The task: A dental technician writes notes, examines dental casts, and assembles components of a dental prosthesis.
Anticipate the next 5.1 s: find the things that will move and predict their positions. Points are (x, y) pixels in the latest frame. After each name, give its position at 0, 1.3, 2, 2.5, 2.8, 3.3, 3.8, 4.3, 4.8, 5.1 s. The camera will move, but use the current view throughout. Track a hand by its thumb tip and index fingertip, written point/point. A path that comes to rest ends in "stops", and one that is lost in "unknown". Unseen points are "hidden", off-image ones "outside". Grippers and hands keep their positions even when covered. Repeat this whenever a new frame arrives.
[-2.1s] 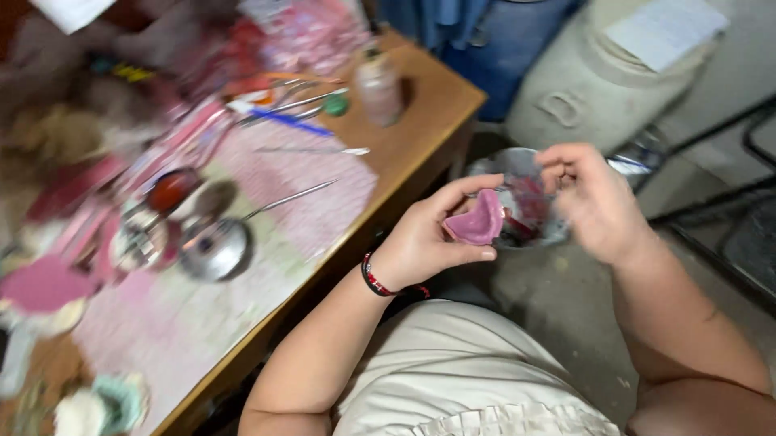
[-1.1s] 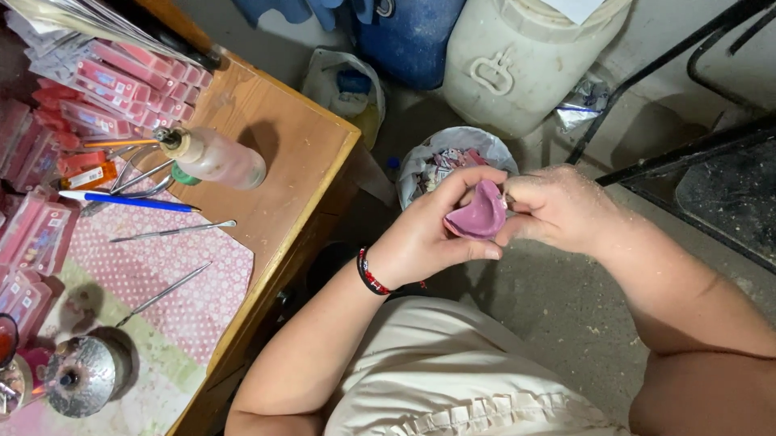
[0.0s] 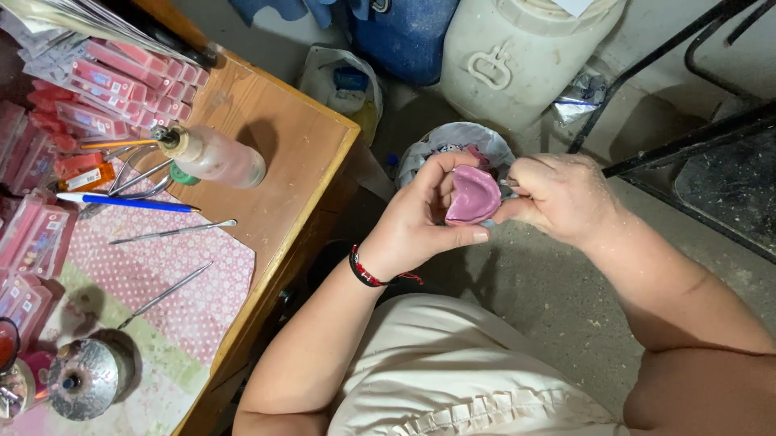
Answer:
pink wax denture: (473, 196) (478, 199) (476, 200) (483, 211) (478, 204) (451, 179) (388, 222) outside outside outside
flat metal wax knife: (507, 184) (508, 189) (505, 197) (506, 203) (500, 197) (508, 173) (471, 212) outside outside outside
plastic alcohol torch bottle: (218, 157) (218, 157) (218, 157) (218, 157) (218, 157) (218, 157) (218, 157) (218, 157) (257, 134) (203, 309)
left hand: (488, 234)/(477, 159) (497, 240)/(477, 149) (493, 214)/(487, 163) (489, 214)/(498, 182) (483, 207)/(486, 177) (462, 176)/(460, 157) (389, 224)/(387, 189) outside outside outside
right hand: (491, 220)/(527, 192) (501, 187)/(513, 206) (493, 229)/(507, 208) (499, 234)/(515, 224) (493, 221)/(509, 216) (492, 175)/(524, 190) (500, 186)/(502, 162) (232, 278)/(203, 298) (264, 147)/(244, 114) (229, 326)/(203, 277)

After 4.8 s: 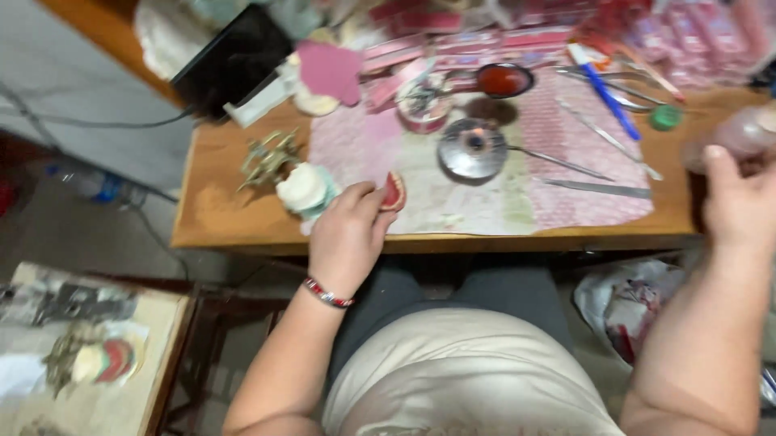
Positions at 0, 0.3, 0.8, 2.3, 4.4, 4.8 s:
pink wax denture: (393, 191) (409, 192) (431, 196) (418, 187) (461, 191) (415, 221)
plastic alcohol torch bottle: (734, 138) (620, 188) (488, 228) (489, 235) hidden hidden
left hand: (391, 215)/(385, 190) (400, 210)/(405, 198) (415, 211)/(422, 202) (423, 208)/(414, 179) (451, 202)/(453, 199) (388, 224)/(396, 223)
right hand: (707, 148)/(738, 119) (586, 213)/(641, 173) (471, 253)/(497, 203) (476, 260)/(504, 207) unknown

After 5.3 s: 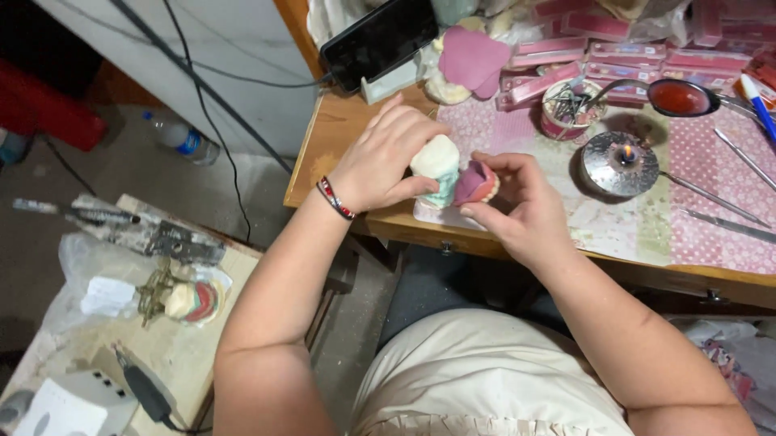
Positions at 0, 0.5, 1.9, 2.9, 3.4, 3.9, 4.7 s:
pink wax denture: (477, 184) (465, 166) (457, 198) (407, 204) stops
brass articulator with white and green casts: (434, 167) (445, 161) (450, 189) (422, 162) stops
clear plastic bag: (95, 285) (95, 285) (95, 285) (95, 285) (115, 273) (32, 300) (350, 240)
white handwritten paper note: (109, 297) (109, 297) (109, 297) (109, 297) (107, 299) (4, 313) (410, 287)
left hand: (443, 197)/(449, 132) (447, 189)/(461, 124) (440, 228)/(468, 153) (375, 273)/(343, 242) (107, 312)/(101, 315) (17, 323)/outside (299, 269)/(295, 281)
right hand: (465, 209)/(493, 161) (444, 193)/(477, 149) (455, 221)/(470, 144) (505, 181)/(506, 154) unknown

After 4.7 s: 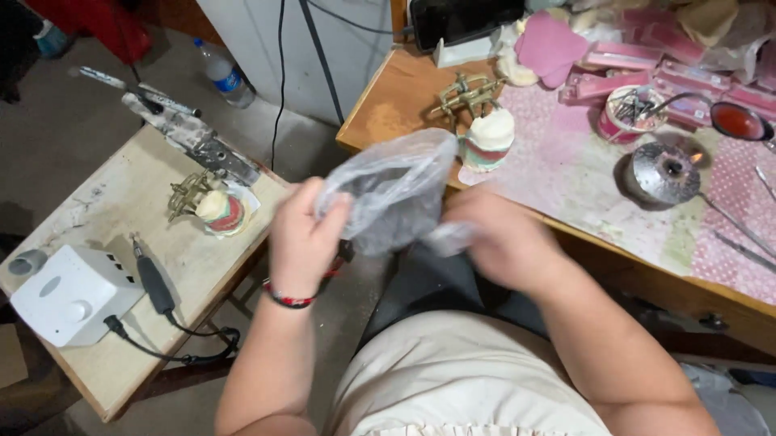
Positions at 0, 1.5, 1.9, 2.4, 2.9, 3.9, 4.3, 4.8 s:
brass articulator with white and green casts: (481, 125) (404, 159) (445, 119) (444, 125) (432, 146) stops
clear plastic bag: (390, 191) (377, 129) (442, 134) (453, 141) (461, 146) (453, 129) (451, 140) (449, 142)
white handwritten paper note: (449, 239) (568, 163) (568, 163) (568, 163) (557, 147) (476, 109) (436, 91) (440, 101)
left hand: (344, 199)/(336, 210) (401, 214)/(459, 178) (443, 252)/(487, 236) (410, 198)/(450, 161) (408, 172)/(454, 119) (444, 211)/(480, 208) (445, 227)/(471, 224) (392, 205)/(391, 199)
right hand: (476, 223)/(458, 211) (430, 205)/(426, 185) (420, 163)/(422, 133) (429, 184)/(435, 147) (560, 179)/(557, 152) (427, 126)/(433, 127) (438, 169)/(421, 131) (532, 198)/(532, 197)

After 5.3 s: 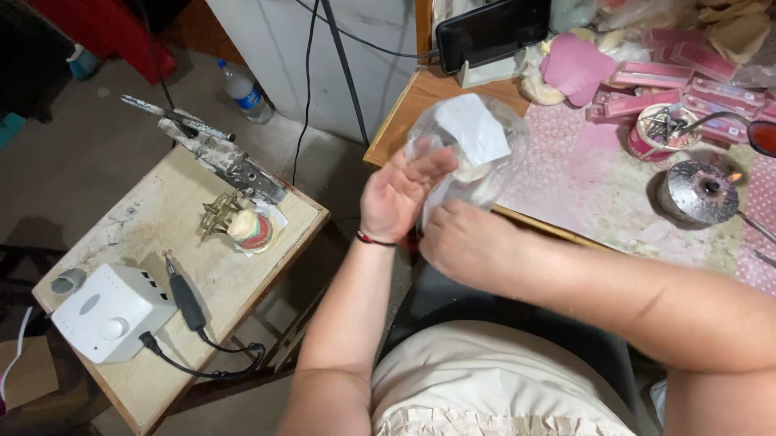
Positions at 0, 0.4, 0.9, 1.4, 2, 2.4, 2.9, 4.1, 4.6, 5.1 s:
brass articulator with white and green casts: (475, 167) (475, 167) (475, 167) (475, 167) (475, 167) (467, 162) (278, 206) hidden hidden hidden
clear plastic bag: (470, 151) (454, 168) (455, 170) (447, 169) (449, 159) (469, 149) (260, 207) hidden hidden hidden
white handwritten paper note: (473, 128) hidden hidden hidden hidden (461, 129) (235, 207) hidden hidden hidden
left hand: (383, 160)/(423, 142) (402, 132)/(408, 137) (417, 139)/(404, 160) (402, 132)/(390, 142) (429, 201)/(417, 210) (438, 168)/(413, 122) (282, 224)/(249, 189) unknown
right hand: (438, 241)/(440, 243) (418, 137)/(421, 126) (421, 132)/(418, 128) (417, 151)/(393, 121) (423, 105)/(431, 115) (498, 127)/(515, 123) (393, 244)/(366, 163) outside unknown

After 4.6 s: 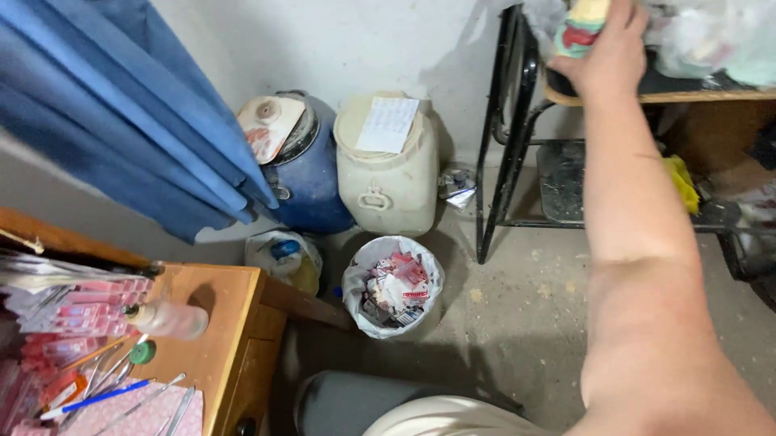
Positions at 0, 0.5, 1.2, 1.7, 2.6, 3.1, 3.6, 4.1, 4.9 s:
brass articulator with yellow casts and red wax: (582, 27) (599, 64) outside outside outside outside stops
crumpled translucent plastic bag: (543, 24) (530, 45) outside outside outside outside outside outside outside
right hand: (552, 61)/outside (549, 98)/(640, 24) outside outside outside outside outside outside outside

